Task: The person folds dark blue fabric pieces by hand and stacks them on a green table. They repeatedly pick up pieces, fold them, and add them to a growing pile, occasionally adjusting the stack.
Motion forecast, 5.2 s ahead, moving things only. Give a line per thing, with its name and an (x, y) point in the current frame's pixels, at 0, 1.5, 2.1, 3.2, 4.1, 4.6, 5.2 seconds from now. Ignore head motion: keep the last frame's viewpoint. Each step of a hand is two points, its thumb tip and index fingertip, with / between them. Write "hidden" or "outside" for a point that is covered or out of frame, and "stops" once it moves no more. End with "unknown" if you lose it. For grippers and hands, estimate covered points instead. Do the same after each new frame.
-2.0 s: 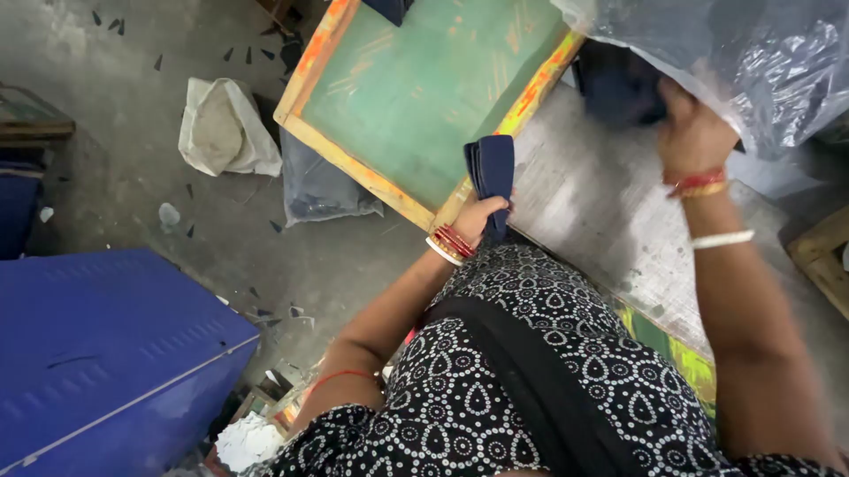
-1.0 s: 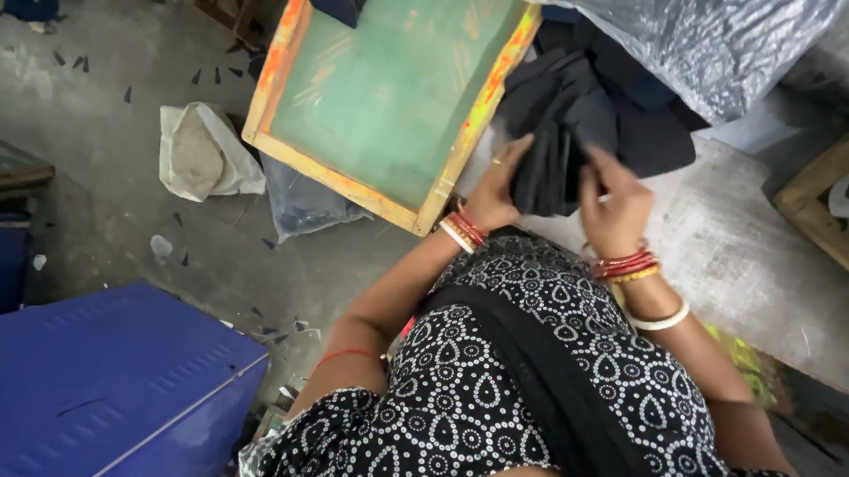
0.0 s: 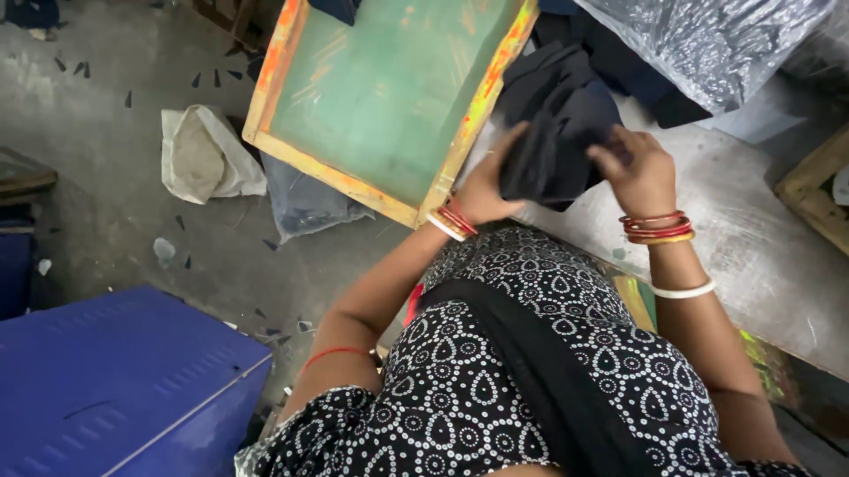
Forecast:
stack of navy fabric pieces: (531, 162) (493, 162) (487, 154) (483, 141) (474, 130) (457, 121) (459, 133)
loose bunch of dark fabric pieces: (557, 95) (557, 95) (557, 95) (557, 95) (541, 102) (463, 37) (463, 37)
navy fabric piece: hidden (614, 111) (629, 125) hidden hidden hidden hidden
left hand: (531, 199)/(521, 123) (504, 186)/(521, 165) (502, 175)/(514, 159) (503, 165)/(508, 144) (482, 162)/(494, 148) (476, 168)/(483, 149) (446, 151)/(469, 151)
right hand: (592, 152)/(615, 129) (637, 137)/(642, 113) (650, 132)/(659, 133) (640, 147)/(674, 124) (575, 142)/(622, 136) (474, 171)/(487, 137) (619, 160)/(631, 138)

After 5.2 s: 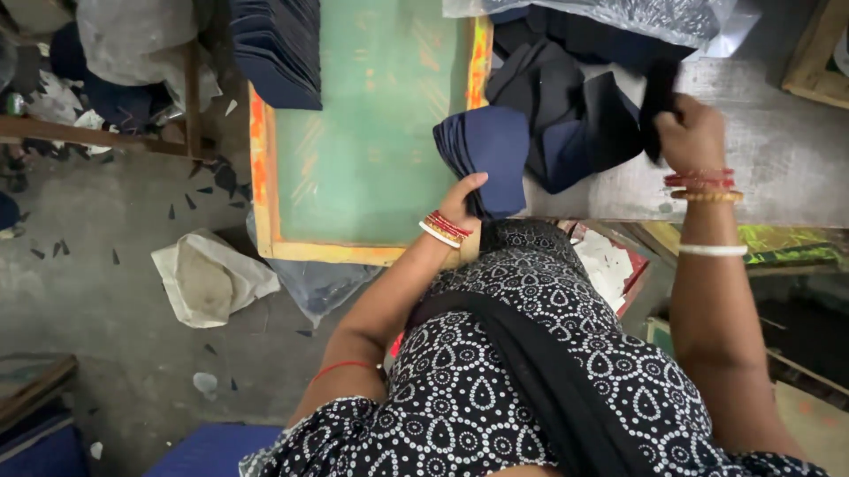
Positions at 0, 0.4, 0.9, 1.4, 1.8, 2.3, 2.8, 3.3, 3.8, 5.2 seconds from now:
stack of navy fabric pieces: (487, 155) (519, 165) (500, 158) (498, 153) (516, 155) (511, 149) (505, 143) (498, 149) (492, 149) (482, 144)
navy fabric piece: (658, 106) (536, 166) hidden hidden hidden hidden hidden hidden hidden hidden
navy fabric piece: hidden (617, 112) (617, 112) (595, 129) (571, 145) hidden hidden hidden hidden hidden
navy fabric piece: hidden hidden hidden hidden hidden (615, 124) (589, 137) (588, 145) (547, 134) hidden
left hand: (482, 176)/(501, 167) (502, 191)/(530, 168) (498, 185)/(512, 159) (494, 176)/(517, 153) (518, 181)/(535, 158) (514, 163)/(496, 138) (509, 154)/(485, 131) (504, 162)/(479, 138) (504, 161)/(480, 138) (483, 156)/(455, 139)
right hand: (651, 117)/(652, 92) (560, 190)/(534, 192) (549, 194)/(522, 175) (610, 109)/(619, 98) (565, 152)/(591, 108) (539, 158)/(577, 95) (618, 153)/(620, 114) (566, 168)/(539, 151) (560, 139)/(581, 139) (612, 158)/(619, 138)

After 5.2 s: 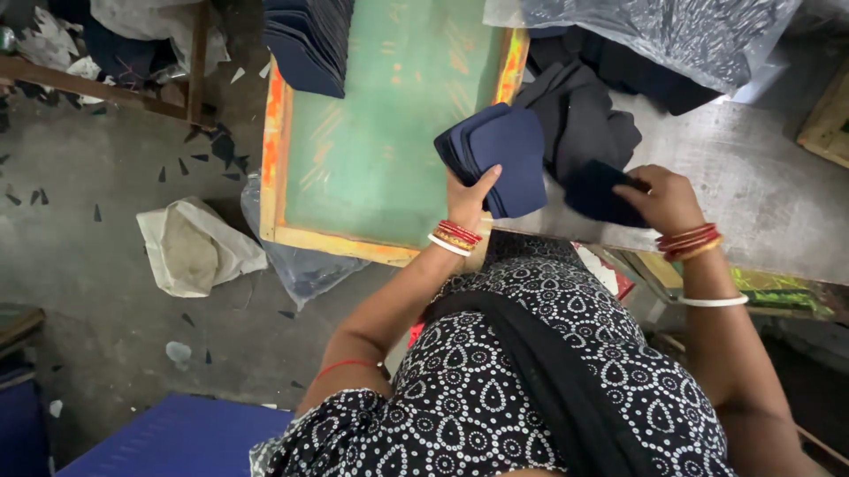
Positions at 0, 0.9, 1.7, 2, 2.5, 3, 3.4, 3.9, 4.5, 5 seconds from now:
stack of navy fabric pieces: (497, 156) (499, 152) (494, 166) (475, 160) (484, 158) (498, 154) (486, 158) (466, 153) stops
loose bunch of dark fabric pieces: (578, 117) (576, 118) (551, 142) (550, 129) (562, 100) (562, 100) (562, 100) (562, 100) (578, 136) (587, 138)
left hand: (497, 168)/(471, 147) (497, 165)/(480, 140) (493, 178)/(479, 155) (474, 172)/(458, 152) (484, 171)/(471, 146) (510, 174)/(479, 140) (491, 175)/(455, 147) (468, 169)/(440, 145) stops
right hand: (621, 192)/(630, 173) (593, 140)/(620, 105) (575, 132)/(552, 105) (591, 166)/(603, 128) (603, 172)/(587, 154) (573, 151)/(600, 98) (529, 121)/(552, 78) (679, 134)/(687, 97) (596, 161)/(624, 114) (594, 175)/(620, 151)

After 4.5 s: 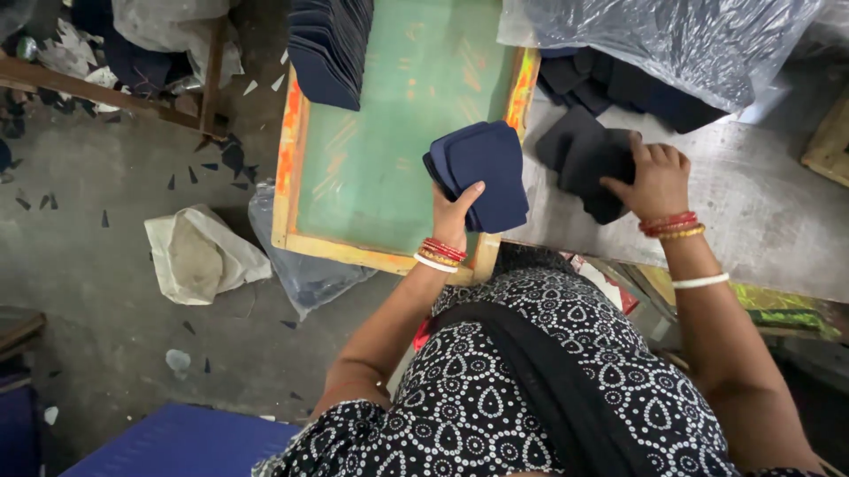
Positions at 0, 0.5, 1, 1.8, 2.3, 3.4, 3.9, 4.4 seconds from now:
stack of navy fabric pieces: (480, 171) (479, 173) (512, 172) (476, 167) (477, 164) (489, 175) (487, 175) (517, 150)
loose bunch of dark fabric pieces: (590, 162) (597, 161) (613, 159) (599, 169) (598, 149) (619, 147) (601, 145) hidden
navy fabric piece: (600, 170) (597, 181) (537, 166) hidden hidden hidden hidden hidden
navy fabric piece: hidden hidden hidden (620, 184) (698, 151) hidden hidden hidden
left hand: (480, 186)/(455, 165) (480, 188)/(454, 162) (516, 189)/(484, 159) (473, 184)/(447, 156) (475, 180)/(455, 159) (486, 191)/(461, 165) (486, 191)/(459, 169) (519, 168)/(483, 153)
right hand: (604, 181)/(632, 135) (602, 194)/(629, 171) (552, 187)/(574, 150) (640, 175)/(647, 163) (701, 163)/(703, 153) (630, 164)/(667, 150) (607, 164)/(628, 119) (537, 174)/(539, 146)

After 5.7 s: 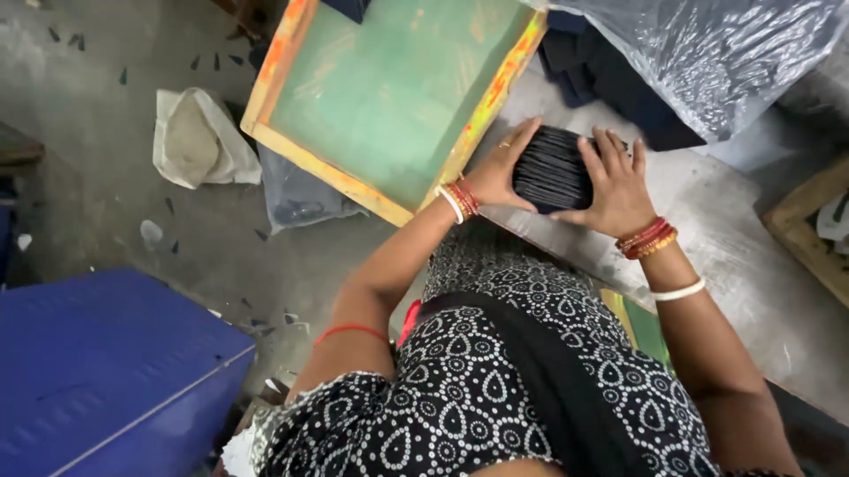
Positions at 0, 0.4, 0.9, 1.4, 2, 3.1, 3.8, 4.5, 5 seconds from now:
stack of navy fabric pieces: (554, 170) (560, 174) (561, 173) (568, 181) (541, 186) (526, 171) (525, 174) (377, 66) (386, 30)
left hand: (536, 216)/(539, 126) (545, 219)/(542, 131) (550, 210)/(542, 119) (555, 212)/(540, 122) (560, 209)/(538, 120) (531, 209)/(508, 125) (518, 187)/(548, 117) (417, 127)/(404, 30) (451, 95)/(398, 21)
right hand: (560, 228)/(584, 146) (531, 184)/(565, 125) (580, 215)/(613, 135) (589, 182)/(616, 134) (561, 168)/(581, 128) (567, 216)/(579, 139) (569, 199)/(554, 141) (420, 125)/(456, 37) (436, 102)/(488, 43)

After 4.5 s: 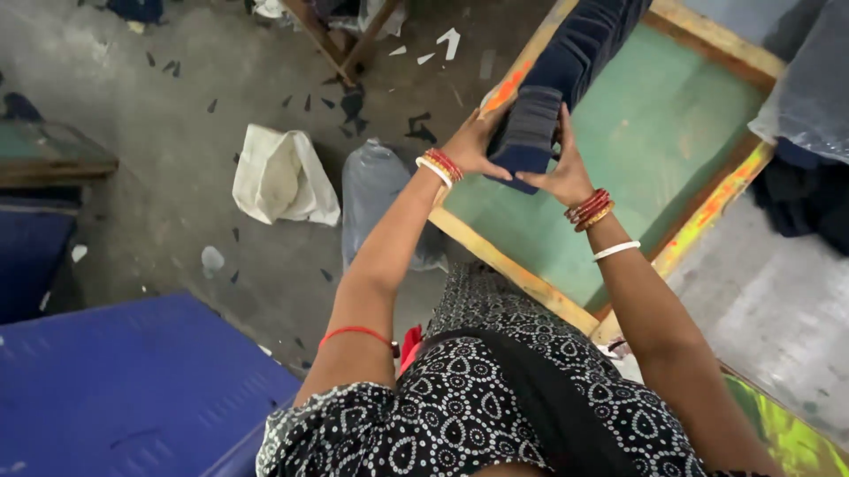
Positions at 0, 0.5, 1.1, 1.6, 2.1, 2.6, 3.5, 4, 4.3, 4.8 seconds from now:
stack of navy fabric pieces: (528, 136) (546, 108) (551, 107) (559, 126) (565, 125) (570, 142) (570, 148) (550, 137) stops
left hand: (511, 181)/(513, 92) (555, 157)/(514, 87) (557, 140)/(511, 86) (565, 151)/(521, 90) (559, 144)/(546, 75) (560, 151)/(542, 90) (561, 165)/(550, 93) (503, 188)/(491, 153) (480, 224)/(471, 195) (544, 253)/(544, 225)
right hand: (516, 180)/(563, 103) (530, 159)/(593, 112) (570, 152)/(586, 137) (624, 246)/(626, 230) (607, 266)/(604, 254) (611, 270)/(610, 259) (604, 270)/(602, 262) (719, 246)/(732, 226) (689, 184)/(729, 144) (678, 164)/(670, 138)

